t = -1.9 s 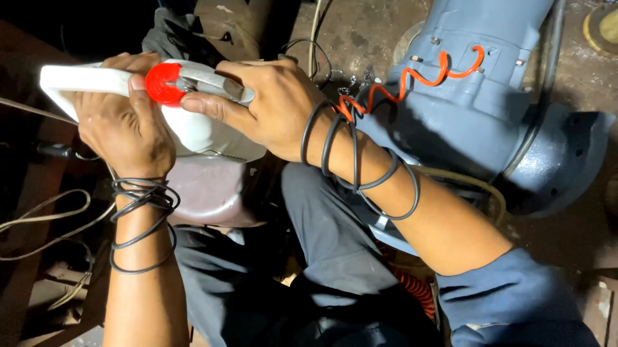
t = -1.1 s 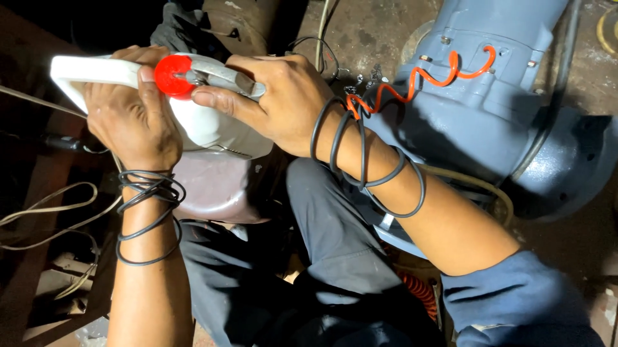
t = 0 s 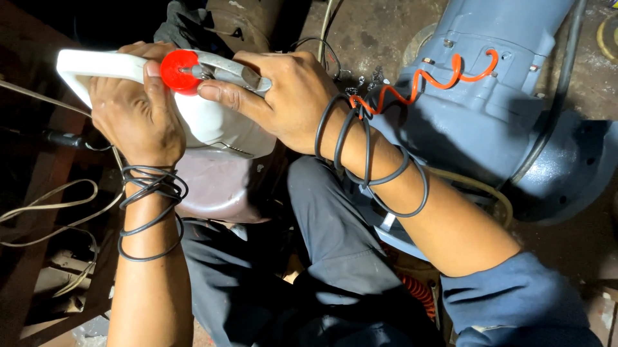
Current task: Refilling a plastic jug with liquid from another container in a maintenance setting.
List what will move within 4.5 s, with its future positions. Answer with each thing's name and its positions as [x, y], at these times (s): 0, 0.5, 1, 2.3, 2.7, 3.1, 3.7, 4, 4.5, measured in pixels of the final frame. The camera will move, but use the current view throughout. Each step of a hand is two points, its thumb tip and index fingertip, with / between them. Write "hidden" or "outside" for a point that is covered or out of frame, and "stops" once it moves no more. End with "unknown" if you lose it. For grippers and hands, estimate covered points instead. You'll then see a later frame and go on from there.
white plastic jug with red cap: [182, 100] [181, 100] [181, 101] [181, 101] [182, 101] [182, 100] [184, 121] [166, 137] [181, 106]
metal air blow gun: [230, 73] [230, 74] [228, 73] [228, 74] [228, 74] [228, 74] [250, 81] [258, 61] [271, 1]
left hand: [152, 63]/[162, 57] [152, 63]/[162, 59] [152, 64]/[163, 57] [152, 63]/[171, 58] [154, 64]/[168, 57] [155, 62]/[165, 60] [185, 78]/[159, 85] [161, 104]/[153, 106] [154, 62]/[181, 62]
right hand: [210, 95]/[233, 76] [208, 96]/[230, 86] [204, 92]/[234, 89] [205, 95]/[232, 77] [204, 94]/[229, 84] [205, 95]/[231, 82] [229, 99]/[235, 99] [284, 103]/[239, 84] outside/[276, 0]

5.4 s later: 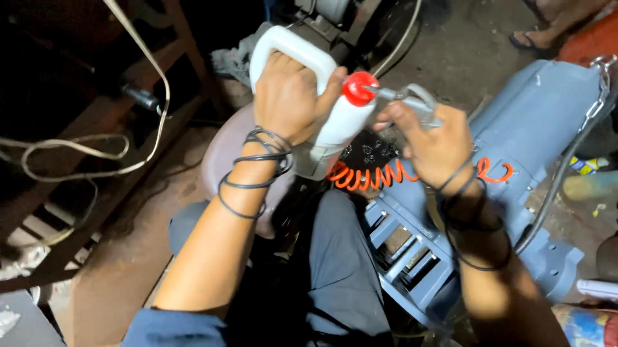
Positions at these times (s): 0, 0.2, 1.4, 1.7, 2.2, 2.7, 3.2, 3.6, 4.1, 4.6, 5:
white plastic jug with red cap: [309, 111] [318, 112] [308, 94] [308, 98] [301, 95] [309, 92] [313, 94] [332, 99] [352, 102] [345, 102] [337, 99]
metal air blow gun: [410, 101] [409, 108] [377, 110] [379, 108] [402, 104] [411, 108] [411, 115] [415, 121] stops
left hand: [341, 70]/[313, 85] [341, 74]/[322, 83] [309, 66]/[315, 72] [305, 70]/[317, 63] [309, 57]/[300, 63] [318, 60]/[300, 68] [322, 61]/[305, 67] [344, 66]/[330, 63] [373, 73]/[361, 68] [362, 71]/[356, 67] [354, 70]/[335, 63]
right hand: [394, 107]/[386, 116] [390, 114]/[385, 112] [384, 117]/[364, 96] [380, 117]/[369, 92] [397, 110]/[391, 104] [404, 117]/[396, 115] [404, 122]/[398, 114] [405, 126]/[405, 117] stops

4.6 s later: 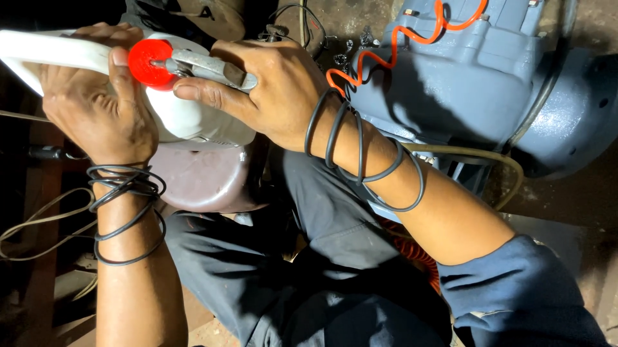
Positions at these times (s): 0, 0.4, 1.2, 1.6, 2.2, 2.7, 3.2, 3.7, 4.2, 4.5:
white plastic jug with red cap: [152, 87] [151, 86] [151, 86] [150, 87] [135, 85] [87, 79] [90, 84] [123, 89] [136, 88] [142, 80]
metal air blow gun: [211, 69] [210, 69] [210, 67] [207, 66] [187, 66] [93, 82] [101, 83] [163, 86] [184, 83] [205, 98]
left hand: [121, 44]/[138, 35] [119, 46]/[121, 43] [120, 45]/[131, 38] [116, 45]/[124, 42] [95, 50]/[105, 35] [52, 71]/[69, 61] [59, 71]/[77, 45] [82, 58]/[96, 39] [106, 56]/[125, 35] [108, 51]/[105, 22]
right hand: [185, 94]/[212, 71] [184, 94]/[209, 73] [182, 92]/[210, 74] [180, 92]/[209, 59] [158, 97]/[182, 70] [77, 104]/[99, 63] [87, 107]/[128, 87] [143, 112]/[163, 87] [168, 103]/[190, 79] [188, 118]/[211, 89]

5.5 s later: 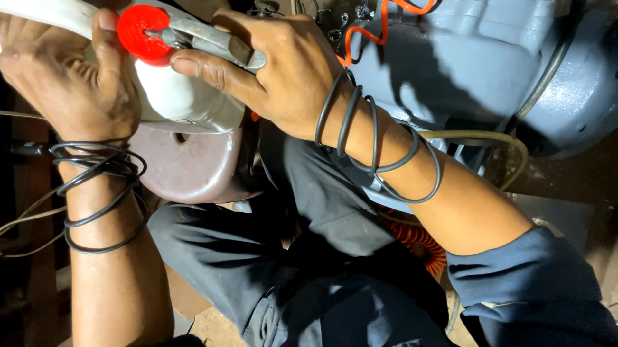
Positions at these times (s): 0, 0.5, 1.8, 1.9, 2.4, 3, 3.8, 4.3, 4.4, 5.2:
metal air blow gun: [214, 42] [214, 42] [208, 42] [207, 42] [196, 40] stops
left hand: [108, 3]/[100, 39] [108, 4]/[98, 50] [106, 5]/[93, 59] [106, 6]/[93, 58] [96, 7]/[86, 65] stops
right hand: [182, 67]/[204, 44] [182, 66]/[204, 51] [176, 67]/[194, 46] [175, 67]/[192, 46] [164, 68]/[172, 31] [162, 67]/[165, 25] [160, 70]/[165, 29] [160, 68]/[166, 27] stops

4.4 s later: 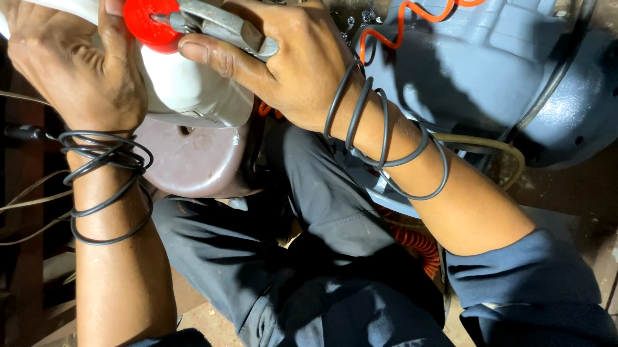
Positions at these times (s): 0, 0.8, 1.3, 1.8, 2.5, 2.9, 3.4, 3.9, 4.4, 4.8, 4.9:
left hand: outside/[98, 55] outside/[98, 52] outside/[96, 56] outside/[99, 52] outside/[104, 49] outside/[100, 54] outside/[103, 51] outside/[98, 54] outside/[106, 19] outside/[107, 22] outside/[106, 27]
right hand: [189, 54]/[197, 15] [187, 52]/[196, 13] [189, 53]/[197, 10] [188, 52]/[198, 14] [188, 53]/[196, 13] [191, 54]/[199, 14] [190, 56]/[200, 15] [187, 52]/[198, 14] [185, 53]/[209, 36] stops

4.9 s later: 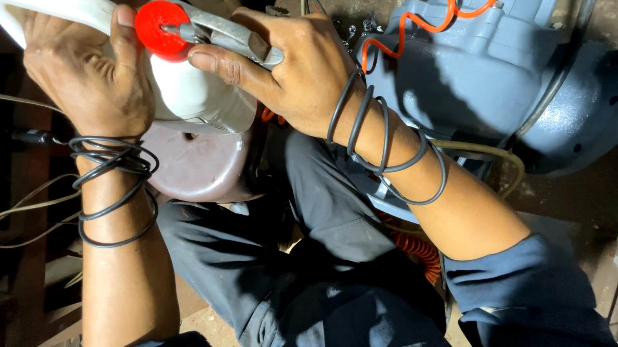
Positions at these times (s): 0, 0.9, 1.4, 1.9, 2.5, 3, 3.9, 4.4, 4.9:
left hand: [128, 9]/[117, 37] [129, 5]/[114, 51] [128, 6]/[115, 53] [129, 4]/[113, 56] [131, 6]/[114, 60] [119, 2]/[108, 59] [116, 10]/[109, 53] stops
right hand: [200, 63]/[222, 49] [203, 65]/[214, 42] [199, 62]/[207, 29] [201, 63]/[207, 29] [202, 64]/[207, 28] [197, 62]/[203, 29] [194, 63]/[202, 31] [193, 61]/[201, 18] [193, 61]/[201, 26]

